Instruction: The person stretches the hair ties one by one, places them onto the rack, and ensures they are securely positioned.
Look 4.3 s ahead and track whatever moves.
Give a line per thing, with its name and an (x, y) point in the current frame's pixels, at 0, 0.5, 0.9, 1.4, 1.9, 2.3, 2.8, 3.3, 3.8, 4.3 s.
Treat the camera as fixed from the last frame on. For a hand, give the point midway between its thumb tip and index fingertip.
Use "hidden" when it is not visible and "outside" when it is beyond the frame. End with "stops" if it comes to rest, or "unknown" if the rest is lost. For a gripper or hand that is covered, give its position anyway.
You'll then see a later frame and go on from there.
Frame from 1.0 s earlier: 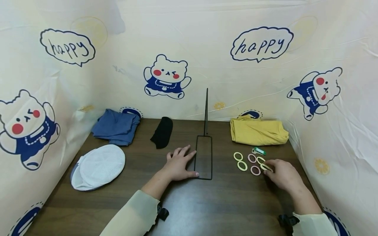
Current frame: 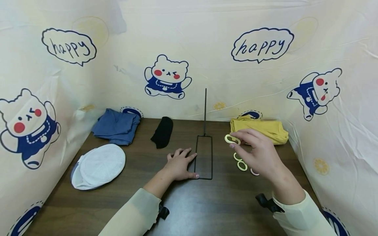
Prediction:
yellow hair tie: (232, 140) (220, 136) (212, 136) (212, 129) (211, 119) (210, 108) (208, 100) (205, 95) stops
right hand: (225, 142) (211, 139) (203, 137) (204, 131) (204, 121) (204, 110) (202, 100) (204, 98) (209, 104) (216, 110)

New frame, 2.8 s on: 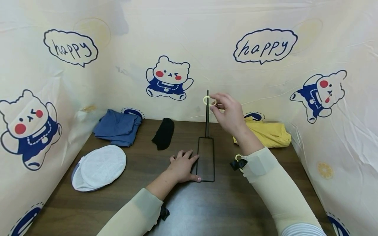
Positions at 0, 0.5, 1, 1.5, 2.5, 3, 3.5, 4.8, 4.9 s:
right hand: (204, 102) (206, 99) (211, 105) (218, 112) (241, 136) (249, 146) (255, 156) (260, 160) (260, 158)

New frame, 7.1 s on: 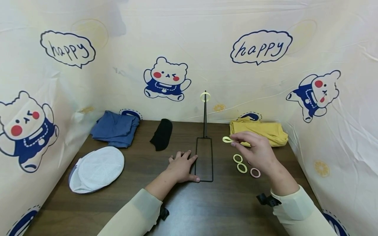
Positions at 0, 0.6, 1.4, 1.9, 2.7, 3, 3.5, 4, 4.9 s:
yellow hair tie: (228, 140) (218, 139) (208, 136) (207, 126) (207, 109) (206, 104) (206, 99) stops
right hand: (225, 142) (216, 141) (206, 138) (204, 129) (203, 112) (202, 107) (202, 103) (203, 106) (214, 119)

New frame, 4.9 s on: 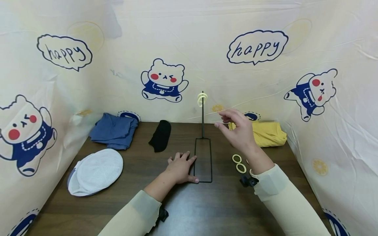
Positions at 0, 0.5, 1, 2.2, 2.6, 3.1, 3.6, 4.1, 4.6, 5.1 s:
pink hair tie: hidden hidden hidden (250, 160) (250, 160) (251, 158) (249, 159) (248, 156) (245, 153) (241, 148)
right hand: (211, 119) (218, 132) (227, 141) (243, 155) (245, 158) (245, 159) (245, 159) (244, 157) (241, 153) (237, 149)

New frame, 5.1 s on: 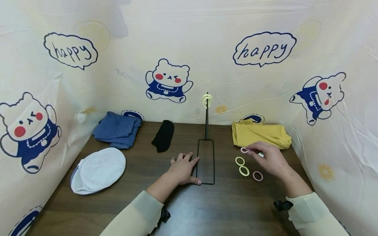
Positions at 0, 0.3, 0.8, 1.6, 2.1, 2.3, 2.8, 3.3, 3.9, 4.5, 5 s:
pink hair tie: (245, 150) (242, 148) (234, 142) (222, 138) (212, 140) (210, 139) (208, 131) (208, 121) (208, 106) stops
right hand: (242, 151) (239, 150) (232, 146) (219, 142) (210, 143) (208, 142) (205, 134) (204, 124) (204, 110) (204, 106) (210, 116)

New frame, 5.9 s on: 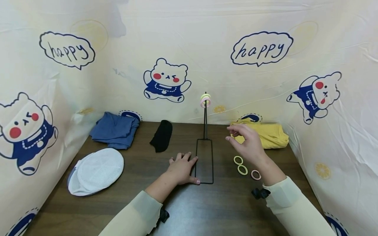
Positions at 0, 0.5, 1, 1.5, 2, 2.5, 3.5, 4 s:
yellow hair tie: (238, 160) (238, 160) (238, 160) (238, 160) (238, 160) (236, 155) (228, 143) (224, 139)
right hand: (221, 134) (228, 145) (234, 150) (235, 157) (233, 158) (232, 154) (225, 144) (222, 141)

